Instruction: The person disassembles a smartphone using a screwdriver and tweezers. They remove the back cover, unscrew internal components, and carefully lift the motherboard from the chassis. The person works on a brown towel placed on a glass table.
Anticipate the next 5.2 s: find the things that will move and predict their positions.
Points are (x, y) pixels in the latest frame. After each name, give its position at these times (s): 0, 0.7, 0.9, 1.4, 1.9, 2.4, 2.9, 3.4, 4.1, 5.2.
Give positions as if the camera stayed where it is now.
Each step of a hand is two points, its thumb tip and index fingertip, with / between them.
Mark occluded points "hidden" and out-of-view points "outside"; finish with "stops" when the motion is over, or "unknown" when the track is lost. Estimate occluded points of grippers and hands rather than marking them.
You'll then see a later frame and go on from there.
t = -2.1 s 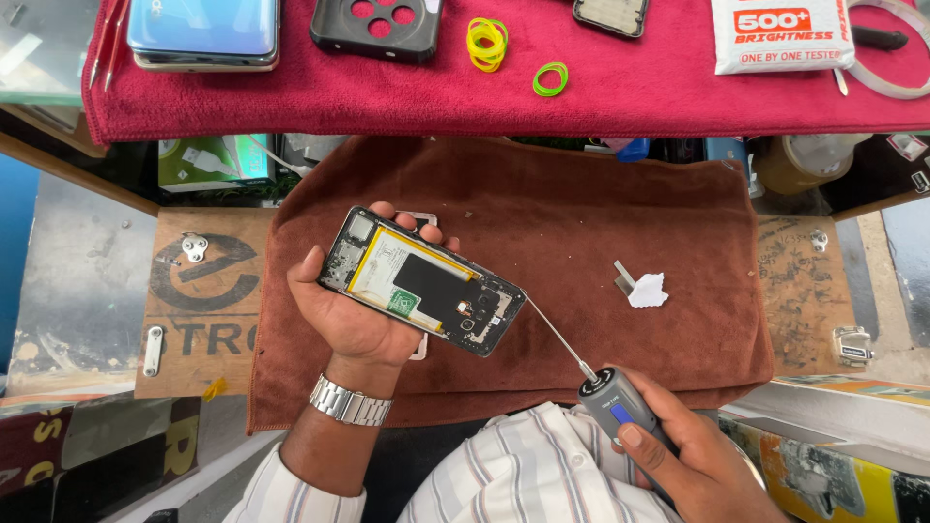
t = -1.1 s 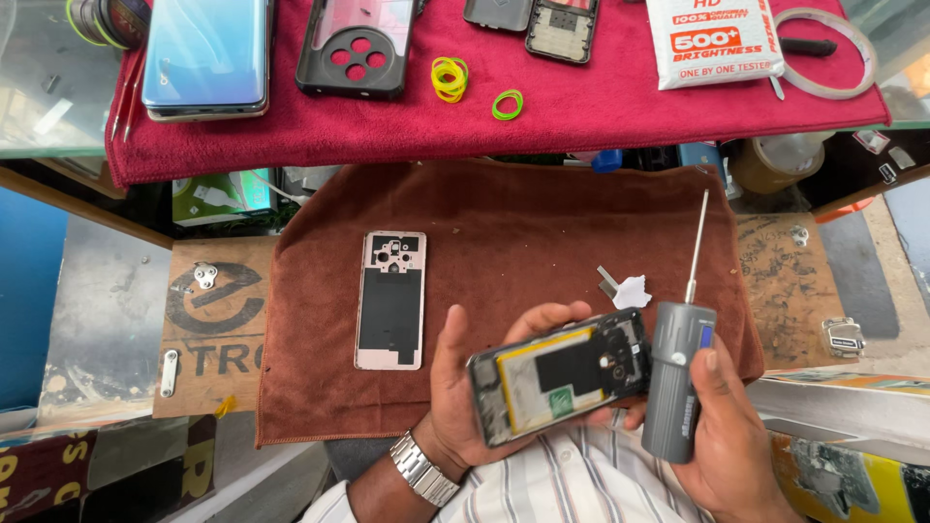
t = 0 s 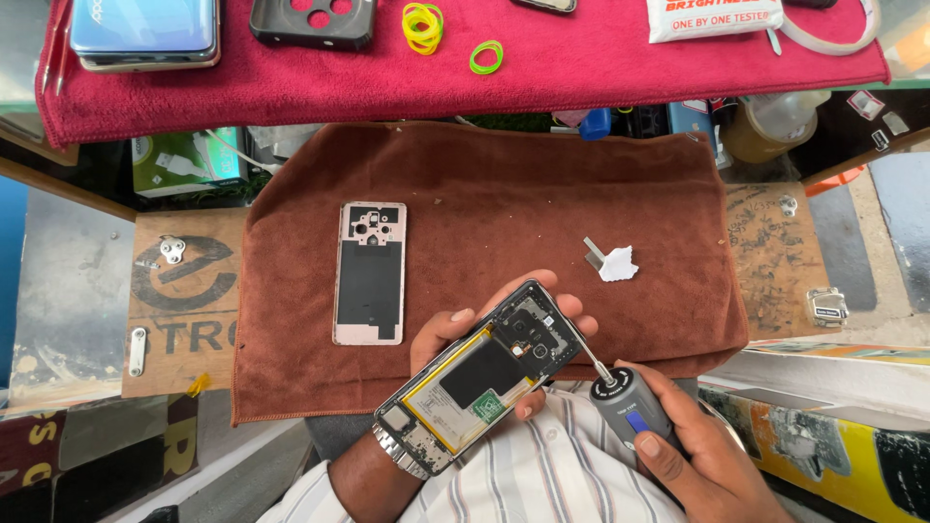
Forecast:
opened smartphone with exposed battery: (478, 375) (442, 349) (440, 346) (438, 344) (489, 301) (501, 307) (504, 305) (499, 315) (501, 312) (665, 448)
grey electric rotary tool with long bit: (626, 407) (623, 407) (622, 407) (619, 406) (672, 317) (675, 257) (675, 267) stops
small white wiping cloth: (618, 264) (618, 264) (618, 264) (618, 264) (618, 264) (618, 264) (556, 281) (529, 251) (551, 268) (578, 312)
left hand: (467, 312)/(546, 277) (415, 288)/(481, 226) (413, 291)/(475, 225) (412, 286)/(482, 229) (462, 257)/(455, 207) (516, 267)/(536, 219) (524, 350)/(484, 272) (521, 348)/(483, 280) (522, 349)/(485, 280) (525, 420)/(533, 346)
right hand: (642, 424)/(623, 365) (639, 424)/(624, 368) (637, 424)/(623, 371) (634, 426)/(621, 369) (644, 343)/(687, 290) (628, 290)/(641, 255) (575, 344)/(566, 287) (552, 298)/(539, 252) (553, 311)/(544, 282) (600, 330)/(605, 317)

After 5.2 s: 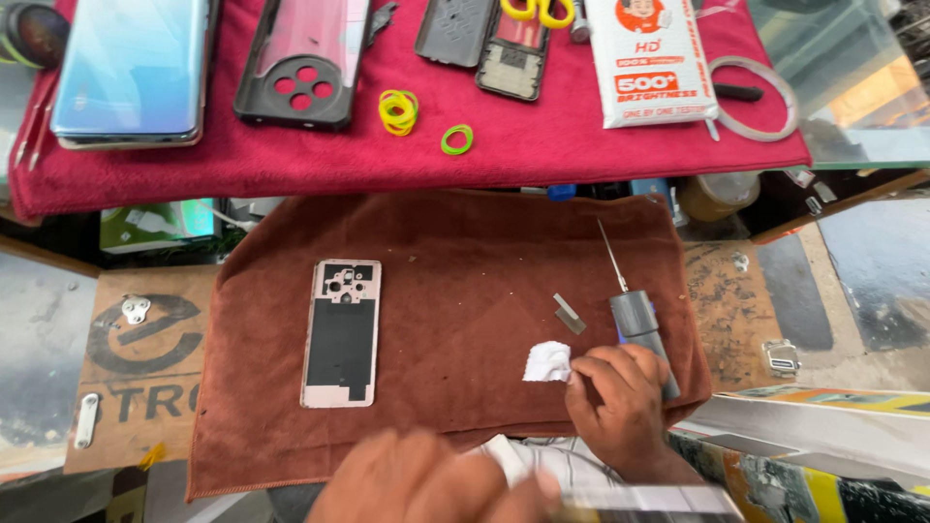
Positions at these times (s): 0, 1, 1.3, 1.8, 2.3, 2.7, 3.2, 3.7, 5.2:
opened smartphone with exposed battery: (625, 503) (495, 356) (488, 354) stops
small white wiping cloth: (548, 362) (562, 319) (589, 351) stops
pink phone back cover with black lining: (341, 333) (341, 333) (348, 319) (397, 308) (400, 322) stops
small silver precision screwdriver: (578, 17) (578, 17) (578, 17) (578, 17) outside (588, 25) (575, 147) (593, 294) (607, 298)
left hand: (495, 476)/(500, 404) (499, 399)/(469, 325) (417, 339)/(368, 293) (420, 348)/(404, 280) (506, 401)/(469, 331) (502, 396)/(465, 329) (499, 395)/(460, 329) (502, 388)/(463, 325) (485, 264)/(466, 227)
right hand: (571, 378)/(575, 365) (586, 333)/(582, 326) (589, 331)/(593, 307) (581, 339)/(581, 316) (574, 49)/(593, 23) (603, 53)/(612, 47) (573, 214)/(574, 187) (592, 301)/(612, 275) (569, 322)/(630, 283)

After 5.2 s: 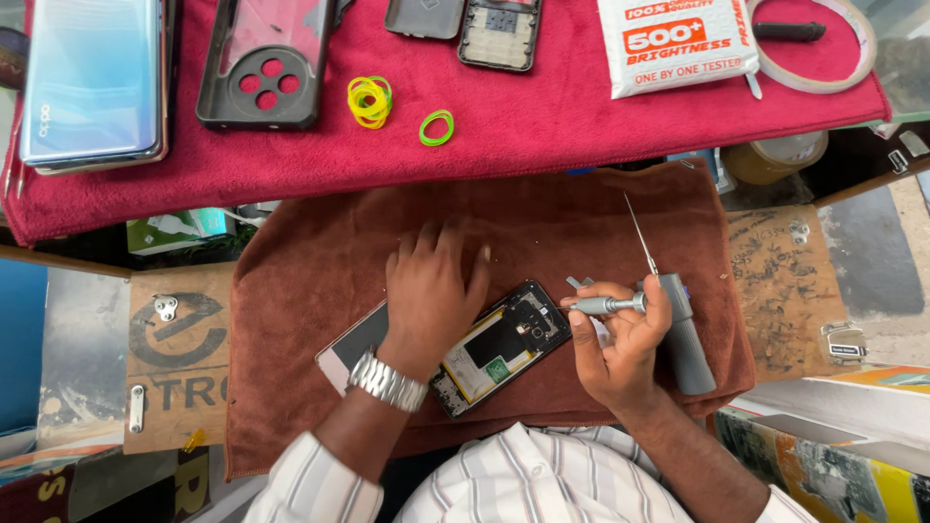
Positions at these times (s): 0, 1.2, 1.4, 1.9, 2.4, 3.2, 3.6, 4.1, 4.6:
pink phone back cover with black lining: (389, 328) (429, 315) (426, 318) (423, 316) (425, 317) stops
small silver precision screwdriver: (604, 305) (520, 306) (504, 306) (506, 303) (530, 305) (557, 322) (542, 329) (527, 333) (531, 332)
left hand: (484, 255)/(461, 215) (469, 293)/(442, 243) (457, 293)/(436, 248) (480, 324)/(475, 291) (483, 328)/(491, 292) (437, 321)/(427, 309) (443, 323)/(431, 303) (427, 289)/(411, 285) (404, 262)/(398, 279)
right hand: (577, 316)/(642, 276) (498, 309)/(501, 294) (500, 325)/(498, 292) (514, 316)/(512, 293) (567, 324)/(546, 298) (558, 327)/(574, 312) (544, 331)/(553, 320) (554, 346)/(533, 321) (548, 345)/(538, 327)

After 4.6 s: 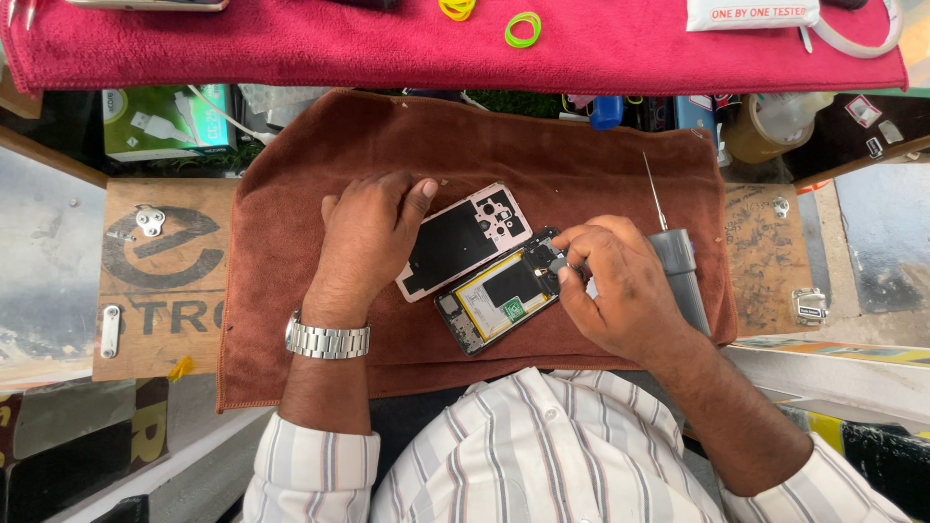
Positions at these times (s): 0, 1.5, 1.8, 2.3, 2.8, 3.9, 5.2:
small silver precision screwdriver: (564, 261) (598, 282) (578, 289) (582, 288) (584, 290) (620, 268) (613, 268)
left hand: (432, 186)/(418, 208) (430, 244)/(429, 238) (453, 254)/(451, 248) (453, 218)/(447, 214) (506, 228)/(498, 205) (438, 248)/(434, 239) (511, 293)/(526, 243)
right hand: (575, 278)/(572, 256) (592, 287)/(612, 271) (581, 300)/(589, 281) (585, 300)/(593, 282) (591, 305)/(595, 287) (613, 276)/(633, 258) (614, 277)/(620, 258)

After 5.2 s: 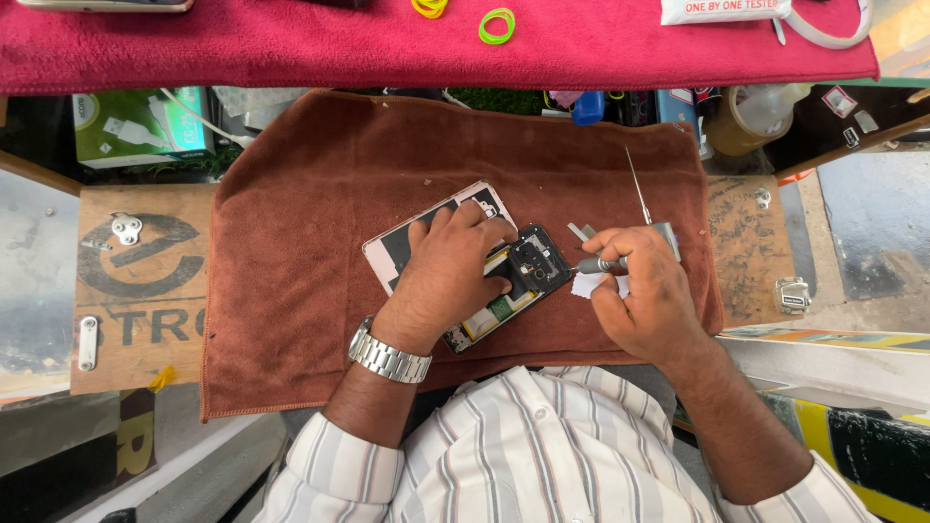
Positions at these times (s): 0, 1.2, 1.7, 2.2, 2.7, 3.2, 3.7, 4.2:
small silver precision screwdriver: (600, 266) (608, 261) (615, 270) (575, 271) (569, 263) (566, 261) (558, 264) (530, 228)
left hand: (500, 293)/(514, 243) (518, 292)/(529, 257) (523, 295)/(532, 261) (517, 299)/(520, 235) (512, 300)/(516, 227) (516, 301)/(515, 227) (516, 302)/(515, 224) (436, 240)/(436, 194)
right hand: (601, 274)/(607, 255) (603, 268)/(623, 252) (602, 269)/(615, 258) (572, 277)/(578, 274) (570, 281)/(575, 274) (566, 279)/(572, 273) (568, 279)/(573, 267) (512, 245)/(514, 239)

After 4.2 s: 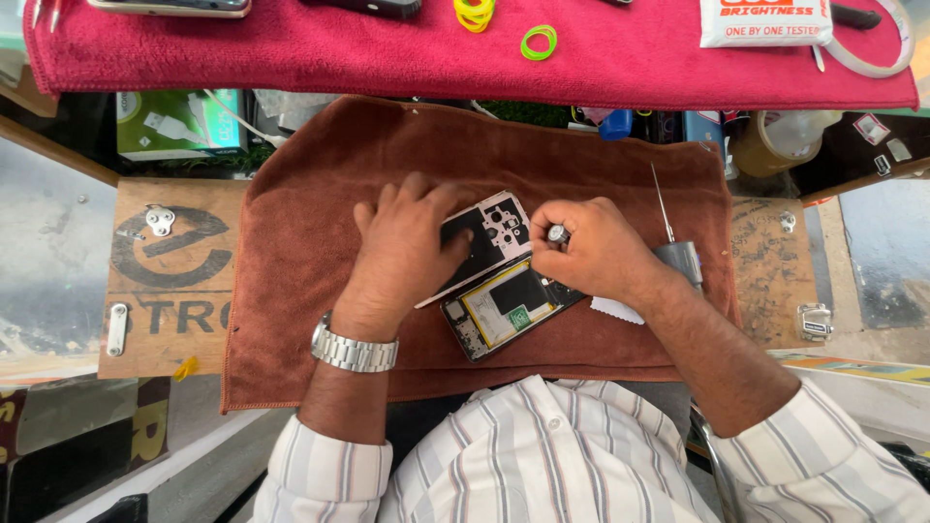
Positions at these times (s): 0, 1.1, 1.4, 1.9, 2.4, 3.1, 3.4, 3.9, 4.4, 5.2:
small silver precision screwdriver: (557, 235) (627, 285) (622, 283) (596, 287) (600, 285) (600, 283) (602, 276) (600, 282) (601, 283) (620, 259)
left hand: (462, 242)/(466, 197) (539, 303)/(550, 242) (540, 304)/(548, 244) (539, 302)/(548, 243) (548, 314)/(573, 288) (552, 317)/(572, 288) (551, 314)/(572, 276) (550, 319)/(571, 273) (548, 317)/(569, 273) (525, 272)/(525, 263)
right hand: (538, 251)/(540, 245) (614, 288)/(647, 276) (608, 287)/(638, 276) (597, 299)/(600, 282) (595, 292)/(607, 286) (590, 289)/(603, 287) (594, 287)/(605, 247) (606, 300)/(611, 266) (611, 298)/(611, 269) (609, 267)/(634, 245)

